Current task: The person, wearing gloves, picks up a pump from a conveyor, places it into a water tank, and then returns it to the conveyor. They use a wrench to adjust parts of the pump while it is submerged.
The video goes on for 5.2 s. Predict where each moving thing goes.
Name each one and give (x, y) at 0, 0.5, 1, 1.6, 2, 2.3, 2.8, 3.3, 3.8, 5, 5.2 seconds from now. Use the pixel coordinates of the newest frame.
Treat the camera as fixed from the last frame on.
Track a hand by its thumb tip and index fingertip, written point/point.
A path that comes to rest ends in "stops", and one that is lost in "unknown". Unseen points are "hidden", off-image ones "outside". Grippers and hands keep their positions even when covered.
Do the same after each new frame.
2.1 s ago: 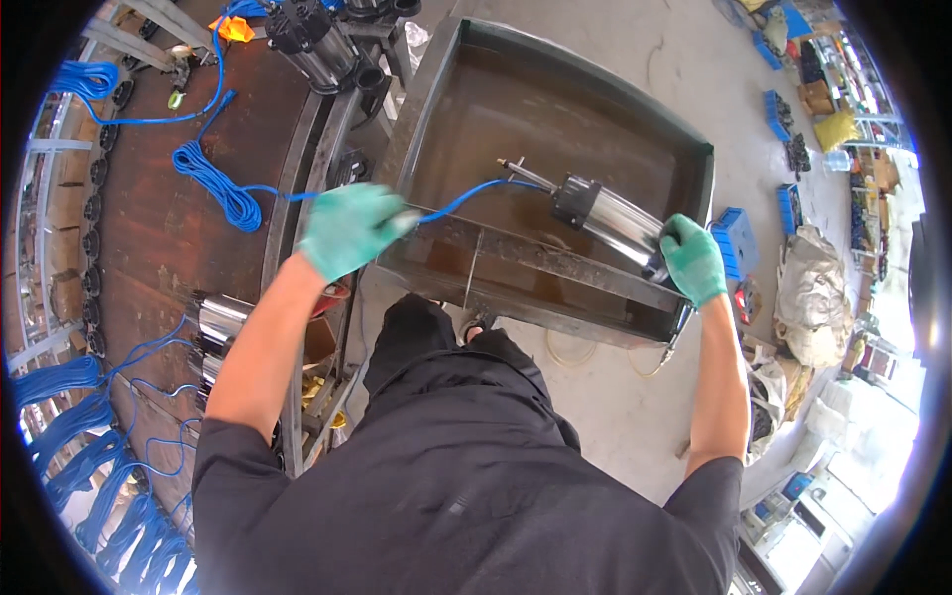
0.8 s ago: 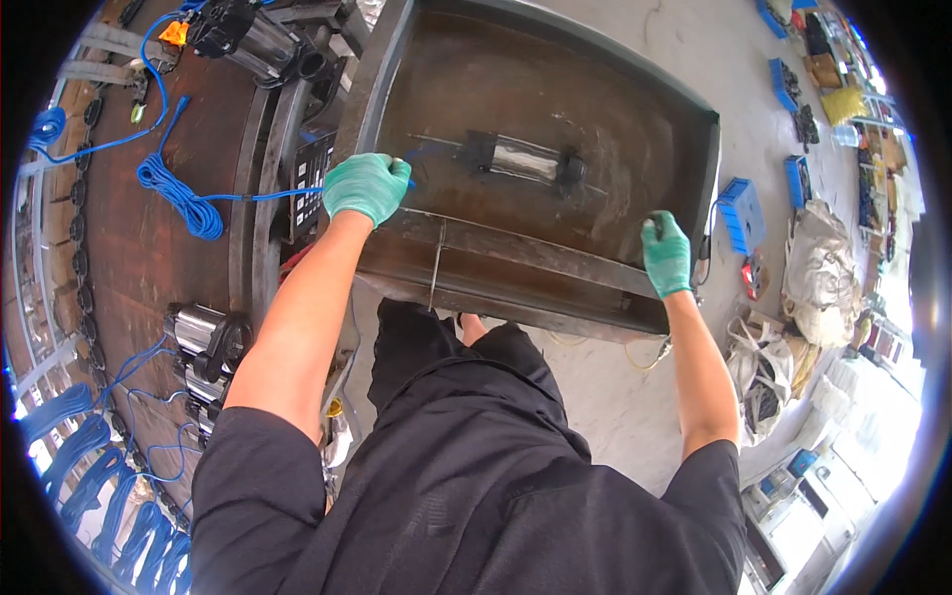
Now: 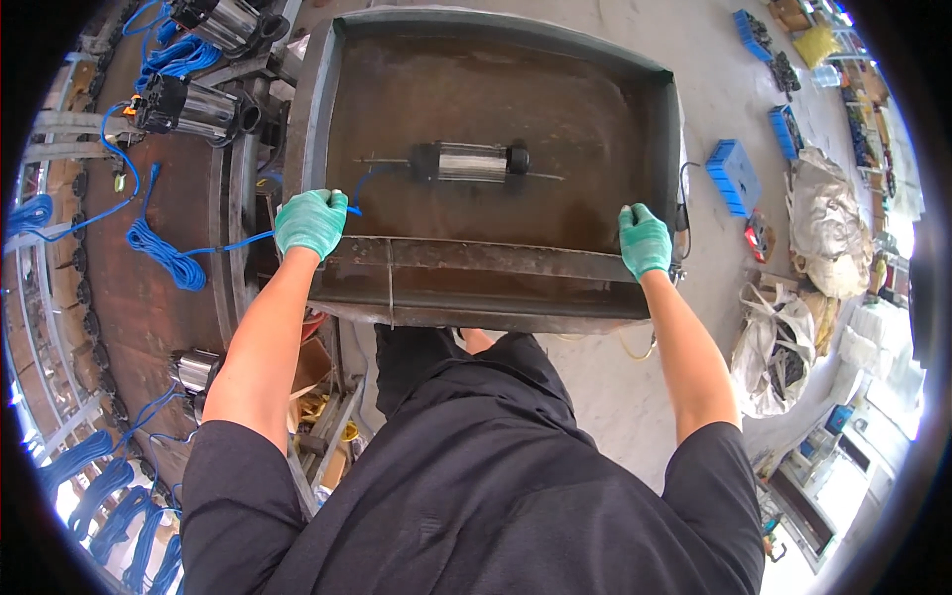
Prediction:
steel pump with black end caps: (470, 162) (470, 162) (470, 162) (470, 162) (470, 162) (470, 162) (470, 162) (470, 162) (470, 162) (505, 161) (498, 166)
left hand: (339, 191)/(331, 207) (336, 191)/(327, 206) (337, 190)/(328, 206) (335, 190)/(326, 206) (336, 191)/(327, 205) (336, 190)/(326, 207) (336, 190)/(326, 205) (336, 190)/(325, 206) (335, 190)/(326, 205) (510, 143)/(507, 146) (507, 153)/(500, 156)

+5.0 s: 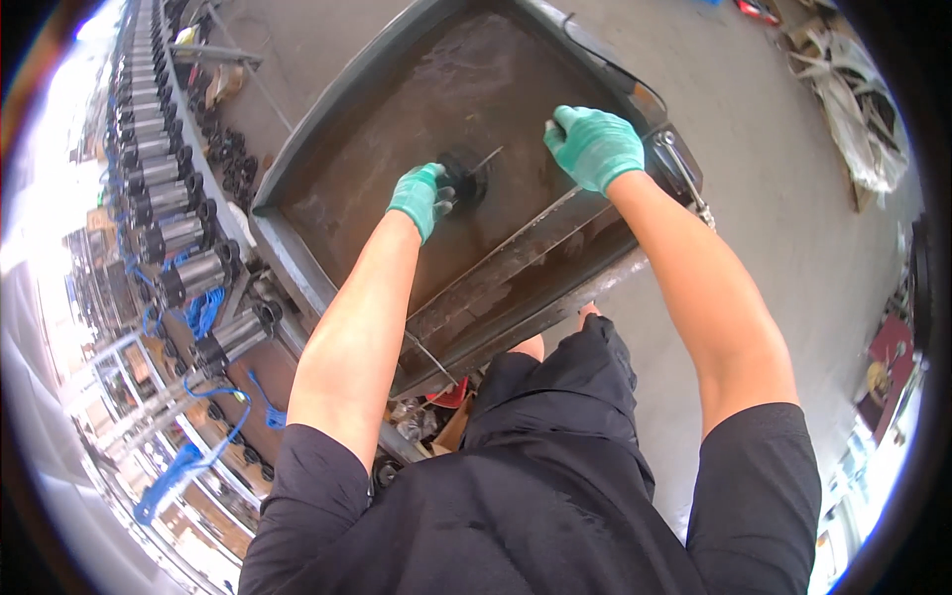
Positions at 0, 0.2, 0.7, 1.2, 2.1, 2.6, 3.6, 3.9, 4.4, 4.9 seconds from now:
steel pump with black end caps: (451, 180) (447, 190) (439, 219) (441, 224) (442, 224) (442, 224) (442, 222) (434, 224) (366, 269) (395, 367)
thin metal valve stem with brass tip: (488, 158) (492, 166) (492, 205) (490, 213) (489, 213) (490, 214) (490, 212) (487, 211) (413, 251) (479, 299)
left hand: (439, 165)/(442, 167) (443, 175)/(443, 181) (437, 213)/(429, 222) (434, 221)/(427, 229) (430, 222)/(426, 226) (429, 221)/(426, 226) (430, 220)/(426, 228) (426, 220)/(421, 227) (345, 279)/(340, 306) (433, 352)/(425, 373)
right hand: (556, 123)/(570, 128) (556, 125)/(567, 130) (555, 125)/(569, 130) (555, 127)/(566, 130) (554, 127)/(565, 129) (555, 126)/(564, 127) (554, 127)/(564, 128) (552, 125)/(562, 127) (458, 213)/(455, 185) (493, 284)/(490, 283)

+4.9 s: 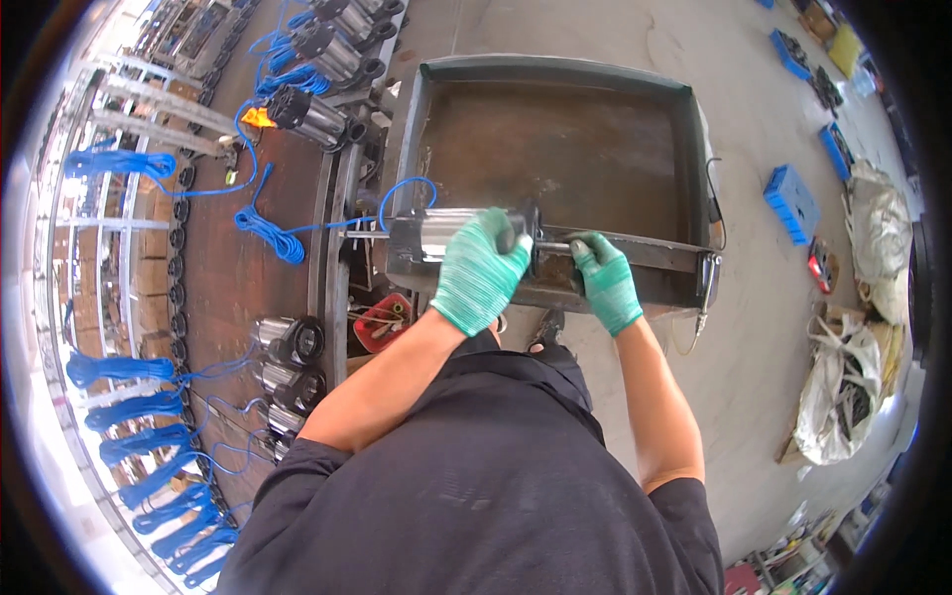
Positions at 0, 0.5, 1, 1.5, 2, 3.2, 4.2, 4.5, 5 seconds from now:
steel pump with black end caps: (461, 237) (500, 266) (501, 266) (508, 267) (510, 265) (512, 263) (512, 268) (509, 266) (498, 262)
slim metal socket tube: (366, 235) (409, 260) (418, 257) (429, 256) (427, 256) (430, 257) (387, 252) (390, 244) (396, 229)
thin metal valve stem with brass tip: (555, 245) (588, 283) hidden hidden hidden hidden hidden hidden (610, 287)
left hand: (524, 239)/(507, 247) (575, 293)/(561, 281) (395, 271)/(405, 247) (412, 267)/(419, 248) (413, 265)/(418, 246) (414, 256)/(419, 240) (372, 239)/(377, 252) (394, 218)/(400, 239) (440, 248)/(440, 241)
right hand: (574, 243)/(567, 244) (600, 277)/(592, 276) (567, 246)/(570, 234) (541, 253)/(551, 249) (545, 248)/(555, 248) (551, 248)/(559, 241) (551, 250)/(559, 243) (551, 250)/(561, 243) (540, 245)/(551, 240)

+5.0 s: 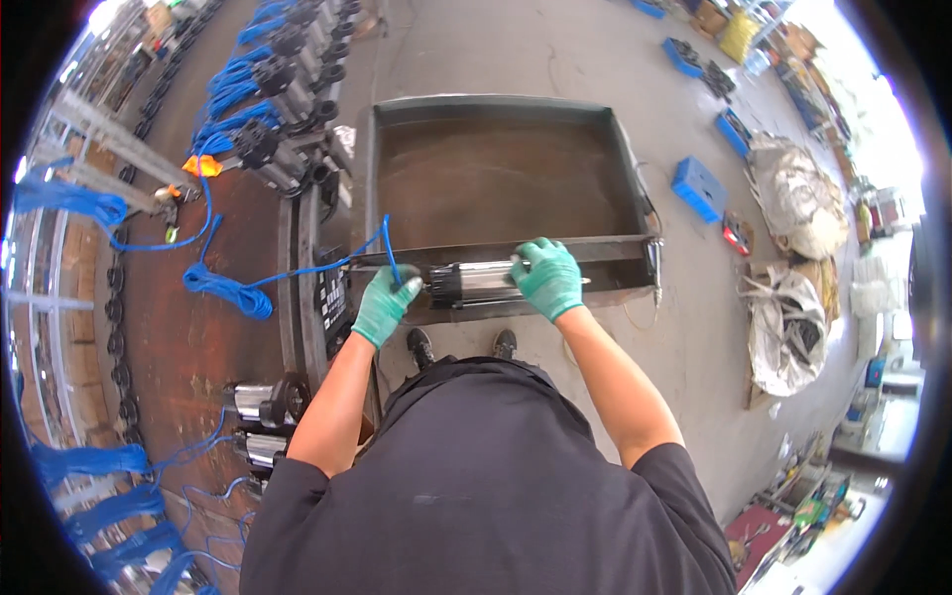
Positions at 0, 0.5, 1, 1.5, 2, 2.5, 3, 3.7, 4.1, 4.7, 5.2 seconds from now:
steel pump with black end caps: (479, 281) (488, 281) (485, 280) (483, 280) (485, 280) (483, 278) (482, 278) (577, 262) (575, 265) (570, 265) (476, 278)
thin metal valve stem with brass tip: (583, 281) (554, 283) (554, 282) (550, 283) (546, 283) (553, 281) (543, 280) hidden hidden hidden hidden
left hand: (419, 279)/(415, 274) (450, 311)/(439, 267) (447, 306)/(436, 265) (446, 306)/(436, 265) (446, 307)/(437, 267) (446, 307)/(436, 264) (443, 301)/(432, 266) (442, 231)/(472, 226) (454, 237)/(488, 234) (461, 229)/(498, 230) (365, 276)/(382, 277)
right hand: (517, 258)/(524, 252) (553, 296)/(558, 290) (553, 257)/(562, 291) (556, 284)/(552, 286) (545, 294)/(559, 288) (558, 262)/(549, 270) (551, 288)/(545, 279) (634, 281)/(637, 274) (641, 285)/(647, 279) (594, 276)/(598, 266) (519, 280)/(536, 262)

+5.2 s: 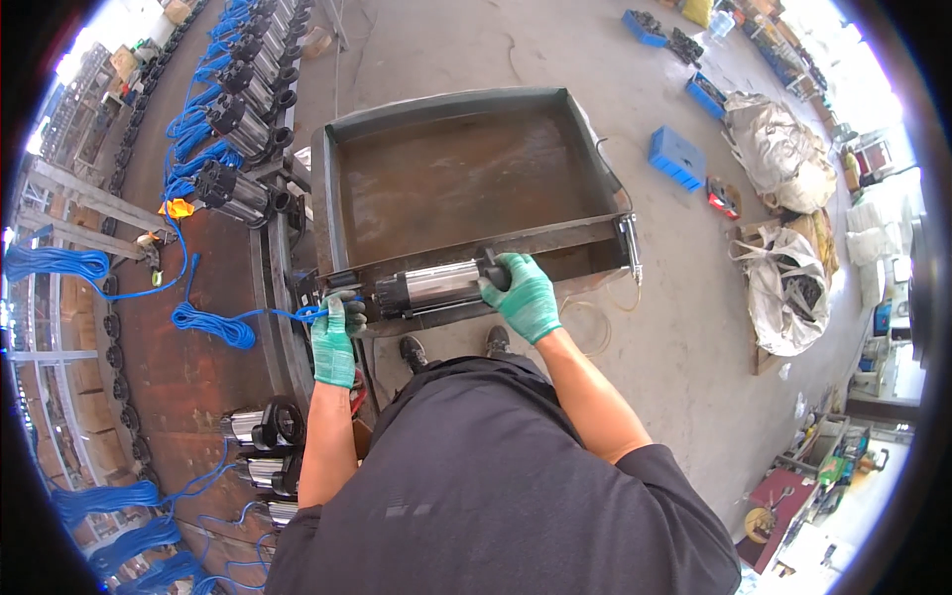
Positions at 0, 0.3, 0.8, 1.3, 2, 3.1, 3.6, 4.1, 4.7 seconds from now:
steel pump with black end caps: (440, 284) (499, 272) (524, 259) (489, 272) (448, 289) (452, 282) (454, 281) (402, 298) (209, 398)
coiled blue power cable: (214, 324) (214, 324) (214, 324) (214, 324) (210, 328) (63, 470) (68, 459) (86, 447) (116, 455)
left hand: (332, 296)/(350, 294) (330, 281)/(368, 273) (401, 245)/(435, 246) (321, 256)/(358, 255) (243, 322)/(238, 335) (125, 436)/(113, 440) (126, 427)/(120, 428) (119, 419)/(115, 432) (119, 430)/(108, 443)
right hand: (485, 280)/(501, 259) (552, 262)/(556, 253) (557, 260)/(560, 255) (560, 257)/(552, 244) (517, 247)/(519, 238) (512, 242)/(508, 224) (515, 242)/(510, 225) (492, 260)/(471, 246) (255, 354)/(264, 349)

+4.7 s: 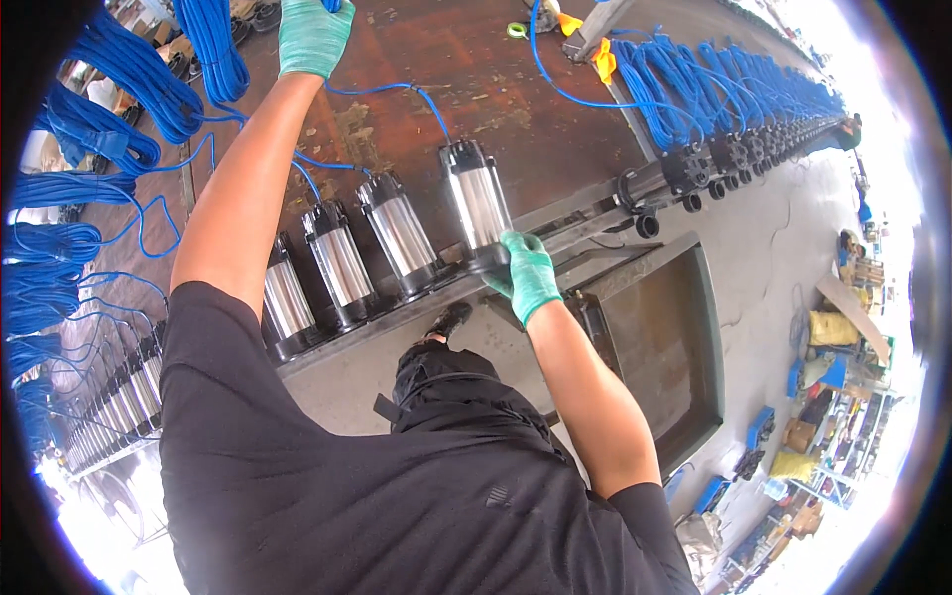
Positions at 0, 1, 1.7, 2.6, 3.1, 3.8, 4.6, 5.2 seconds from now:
steel pump with black end caps: (665, 178) (651, 165) (697, 347) (593, 415) (590, 418) (594, 418) (600, 416) (595, 408)
coiled blue power cable: (324, 4) outside stops
coiled blue power cable: (723, 7) (723, 7) (723, 7) (723, 7) outside outside (562, 160) (562, 160)
left hand: outside (660, 128)/(650, 117) (742, 261)/(698, 291) (606, 352)/(590, 350) outside outside (590, 372)/(580, 359) (569, 363)/(570, 342)
right hand: (507, 227)/(508, 231) (540, 474)/(534, 472) (585, 450)/(586, 437) (623, 458)/(624, 448) (616, 457)/(617, 444) (618, 456)/(621, 444) (628, 459)/(634, 447) (625, 442)/(638, 437)

